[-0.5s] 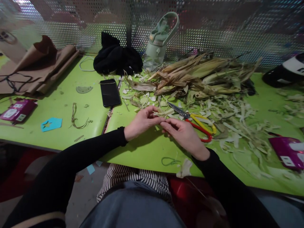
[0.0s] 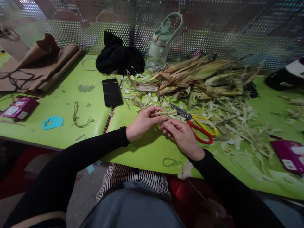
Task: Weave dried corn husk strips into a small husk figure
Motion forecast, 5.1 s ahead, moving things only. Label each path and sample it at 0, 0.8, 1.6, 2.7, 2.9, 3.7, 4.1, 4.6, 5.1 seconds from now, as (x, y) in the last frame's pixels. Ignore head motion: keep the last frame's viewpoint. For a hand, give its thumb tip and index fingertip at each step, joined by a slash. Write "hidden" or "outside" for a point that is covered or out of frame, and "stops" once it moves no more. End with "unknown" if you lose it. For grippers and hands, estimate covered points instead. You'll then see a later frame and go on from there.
small pale corn husk figure: (165, 116) (168, 121) (169, 120) (167, 121) (166, 123) (167, 122) (169, 128) (173, 134) (169, 121)
left hand: (167, 117)/(163, 112) (171, 128)/(166, 121) (168, 119)/(163, 119) (172, 129)/(167, 122) (168, 130)/(165, 127) (171, 130)/(163, 129) (175, 136)/(169, 136) (178, 142)/(167, 144) (173, 122)/(168, 126)
right hand: (162, 122)/(161, 129) (168, 121)/(170, 119) (165, 124)/(169, 117) (167, 121)/(170, 118) (167, 121)/(169, 121) (169, 120)/(172, 119) (168, 121)/(166, 123) (170, 118)/(168, 123) (169, 120)/(173, 128)

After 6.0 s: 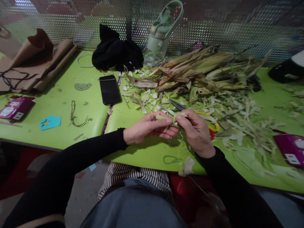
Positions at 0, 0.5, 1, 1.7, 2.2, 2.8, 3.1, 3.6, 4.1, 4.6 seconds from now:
small pale corn husk figure: (173, 119) (171, 115) (167, 113) (171, 114) (171, 115) (173, 117) (175, 116) (178, 120) (178, 119) (182, 119)
left hand: (175, 120)/(172, 123) (171, 116)/(168, 116) (173, 119)/(166, 114) (172, 116)/(168, 112) (170, 117)/(171, 113) (173, 119)/(171, 116) (172, 119)/(168, 122) (177, 127)/(174, 125) (171, 120)/(168, 129) (171, 120)/(169, 129)
right hand: (176, 115)/(180, 125) (181, 112)/(184, 117) (169, 118)/(171, 123) (163, 127)/(167, 136) (171, 118)/(168, 127) (174, 114)/(173, 120) (176, 113)/(176, 118) (178, 114)/(177, 120) (181, 111)/(177, 115) (184, 110)/(182, 116)

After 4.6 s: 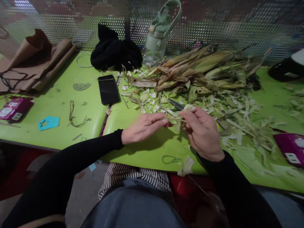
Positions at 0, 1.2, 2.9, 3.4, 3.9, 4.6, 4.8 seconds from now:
small pale corn husk figure: (181, 118) (175, 121) (160, 114) (158, 114) (160, 112) (166, 116) (167, 116)
left hand: (169, 120)/(168, 128) (172, 123)/(157, 134) (160, 114)/(163, 112) (159, 114)/(162, 112) (161, 113)/(161, 112) (165, 118)/(164, 114) (167, 123)/(166, 118)
right hand: (182, 110)/(180, 116) (167, 123)/(169, 122) unknown

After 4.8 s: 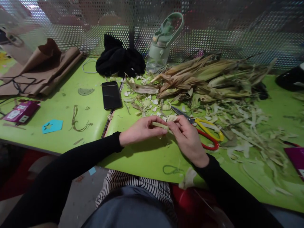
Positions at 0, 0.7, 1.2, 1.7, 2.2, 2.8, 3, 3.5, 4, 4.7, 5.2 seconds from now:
small pale corn husk figure: (169, 124) (171, 134) (170, 126) (169, 129) (167, 126) (166, 127) (162, 129) (163, 119) (166, 123) (165, 124) (164, 126)
left hand: (168, 132)/(167, 126) (173, 141)/(167, 139) (168, 126)/(162, 127) (167, 130)/(162, 134) (164, 129)/(158, 132) (163, 130)/(162, 128) (164, 131)/(167, 131) (159, 127)/(171, 120) (165, 127)/(167, 123) (167, 129)/(166, 123) (167, 130)/(164, 126)
right hand: (166, 122)/(169, 127) (169, 123)/(169, 128) (162, 129)/(165, 128) (164, 128)/(166, 130) (163, 127)/(167, 132) (165, 126)/(165, 128) (164, 126)/(168, 124) (164, 123)/(167, 119) (166, 127)/(165, 127) (167, 127)/(167, 129) (165, 127)/(171, 140)

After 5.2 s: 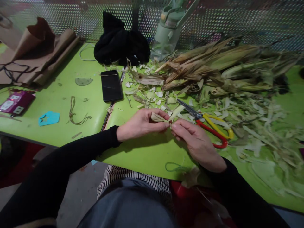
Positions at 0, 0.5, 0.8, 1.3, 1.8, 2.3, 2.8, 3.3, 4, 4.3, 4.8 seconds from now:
small pale corn husk figure: (170, 121) (171, 121) (170, 126) (171, 125) (174, 131) (171, 133) (170, 122) (168, 116) (172, 122) (169, 118) (169, 120)
left hand: (174, 126)/(169, 121) (173, 123)/(171, 119) (172, 133)/(167, 122) (172, 129)/(167, 129) (179, 139)/(169, 134) (177, 136)/(170, 137) (170, 120)/(172, 125) (164, 118)/(168, 116) (177, 129)/(174, 122) (174, 119)/(169, 117) (173, 121)/(170, 119)
right hand: (170, 122)/(176, 136) (171, 121)/(172, 132) (172, 120)/(180, 133) (171, 121)/(171, 119) (170, 123)/(171, 126) (171, 121)/(170, 126) (187, 111)/(180, 112) (166, 128)/(162, 124) (178, 120)/(178, 122) (171, 126)/(171, 124) (170, 123)/(172, 129)

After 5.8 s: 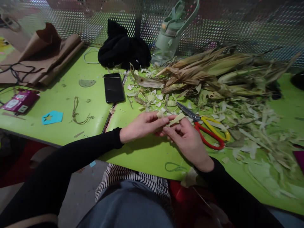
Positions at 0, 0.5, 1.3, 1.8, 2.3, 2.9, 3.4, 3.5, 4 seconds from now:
small pale corn husk figure: (169, 122) (171, 124) (170, 122) (172, 123) (172, 121) (166, 123) (162, 116) (164, 116) (166, 122)
left hand: (173, 119)/(167, 129) (170, 124)/(171, 129) (171, 124)/(169, 128) (172, 129)/(172, 130) (173, 126)/(169, 123) (167, 124)/(166, 120) (162, 116)/(164, 112) (163, 117)/(165, 112) (167, 126)/(165, 121)
right hand: (164, 125)/(165, 120) (174, 118)/(172, 120) (168, 122)/(169, 118) (176, 118)/(175, 122) (175, 125)/(175, 124) (163, 134)/(161, 131) (169, 117)/(167, 118) (167, 118)/(167, 117) (168, 125)/(177, 139)

